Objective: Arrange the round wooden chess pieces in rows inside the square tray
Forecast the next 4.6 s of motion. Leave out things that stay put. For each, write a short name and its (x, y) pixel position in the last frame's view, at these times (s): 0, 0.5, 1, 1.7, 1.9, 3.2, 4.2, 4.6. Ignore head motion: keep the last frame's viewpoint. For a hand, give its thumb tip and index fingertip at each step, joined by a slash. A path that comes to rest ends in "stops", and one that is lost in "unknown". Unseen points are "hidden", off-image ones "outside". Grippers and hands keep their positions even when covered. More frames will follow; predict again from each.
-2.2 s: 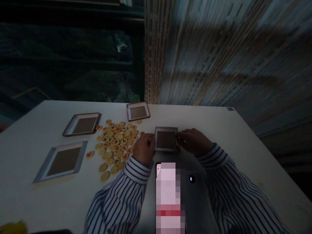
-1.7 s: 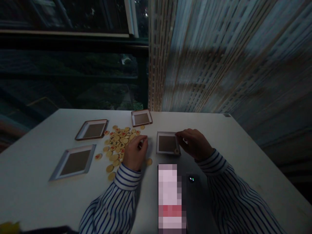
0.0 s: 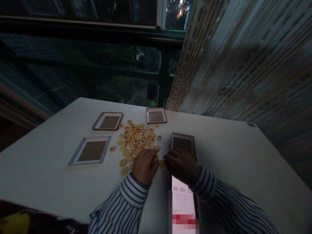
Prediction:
round wooden chess piece: (156, 158) (156, 158) (156, 157) (158, 154) (159, 154) (183, 143) (181, 146) (181, 145)
left hand: (156, 160)/(159, 151) (156, 160)/(158, 150) (156, 159)/(159, 151) (158, 158)/(157, 149) (158, 158)/(158, 149) (180, 147)/(180, 138) (180, 147)/(179, 145) (176, 145)/(175, 143)
right hand: (165, 161)/(165, 161) (167, 160)/(166, 160) (167, 160)/(167, 160) (168, 158)/(170, 160) (171, 157)/(172, 159) (190, 143)/(188, 143) (185, 147)/(180, 147) (184, 146)/(181, 145)

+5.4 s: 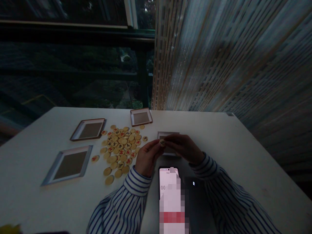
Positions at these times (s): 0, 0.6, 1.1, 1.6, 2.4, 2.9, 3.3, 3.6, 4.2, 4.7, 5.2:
round wooden chess piece: (162, 142) (162, 142) (162, 142) (163, 142) (172, 142) (174, 147) (173, 150) (173, 150) hidden hidden hidden
left hand: (161, 144)/(160, 140) (161, 144)/(160, 142) (161, 144)/(160, 141) (162, 145)/(161, 142) (157, 144)/(156, 140) (158, 148)/(157, 141) (158, 150)/(158, 142) (158, 150)/(159, 142) stops
right hand: (165, 143)/(162, 142) (165, 142)/(162, 141) (165, 145)/(162, 142) (165, 148)/(162, 142) (174, 146)/(172, 145) (176, 151)/(174, 150) (173, 152)/(173, 152) stops

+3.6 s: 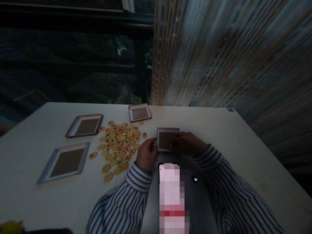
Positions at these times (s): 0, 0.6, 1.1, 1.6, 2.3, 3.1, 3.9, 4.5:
left hand: (158, 146)/(158, 139) (156, 147)/(158, 139) (156, 147)/(157, 140) (155, 147)/(158, 140) (155, 147)/(158, 140) (156, 147)/(159, 141) (155, 145)/(157, 139) (144, 143)/(142, 137)
right hand: (174, 149)/(173, 148) (173, 149)/(173, 148) (174, 149)/(173, 149) (174, 149)/(173, 150) (175, 149)/(174, 150) (182, 141)/(179, 140) (183, 140)/(180, 138) (178, 139)/(177, 140)

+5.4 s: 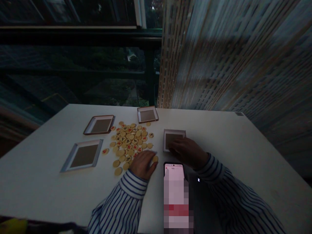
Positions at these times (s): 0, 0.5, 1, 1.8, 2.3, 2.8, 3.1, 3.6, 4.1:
round wooden chess piece: (155, 159) (155, 159) (154, 157) (160, 143) (159, 142) (154, 141) (156, 143) (161, 146) (163, 147)
left hand: (155, 162)/(156, 154) (155, 162)/(155, 155) (154, 160)/(155, 152) (160, 147)/(159, 140) (157, 147)/(157, 142) (150, 142)/(154, 141) (153, 142)/(156, 142) (159, 144)/(162, 144) (161, 146)/(164, 145)
right hand: (172, 150)/(170, 150) (170, 154)/(166, 152) (170, 154)/(167, 152) (172, 149)/(169, 148) (173, 146)/(171, 147) (172, 147)/(170, 147) (171, 144)/(169, 144) (167, 148)/(164, 143) (166, 148)/(166, 147)

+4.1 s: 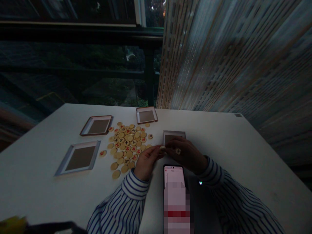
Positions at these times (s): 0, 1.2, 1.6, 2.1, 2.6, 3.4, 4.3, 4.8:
round wooden chess piece: (163, 149) (163, 147) (165, 147) (169, 141) (168, 142) (170, 142) (174, 141) (174, 143)
left hand: (160, 148)/(164, 147) (160, 149)/(161, 146) (161, 147)/(161, 145) (166, 142)/(166, 139) (166, 143)/(166, 141) (165, 143)/(166, 142) (162, 147)/(163, 142) (162, 148)/(164, 143)
right hand: (166, 150)/(165, 149) (168, 150)/(163, 146) (170, 147)/(164, 146) (173, 144)/(168, 141) (169, 148)/(166, 141) (171, 147)/(168, 142) (175, 146)/(173, 143) (175, 148)/(174, 147)

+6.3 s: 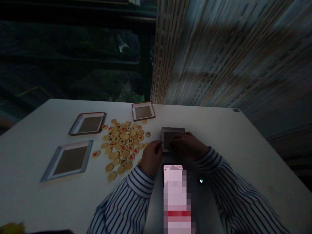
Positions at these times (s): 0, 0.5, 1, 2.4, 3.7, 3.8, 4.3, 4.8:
right hand: (173, 149)/(173, 148) (173, 149)/(173, 149) (173, 148)/(172, 147) (173, 149)/(171, 150) (173, 149)/(171, 150) (174, 149)/(171, 150) (180, 142)/(178, 144) (187, 142)/(183, 141)

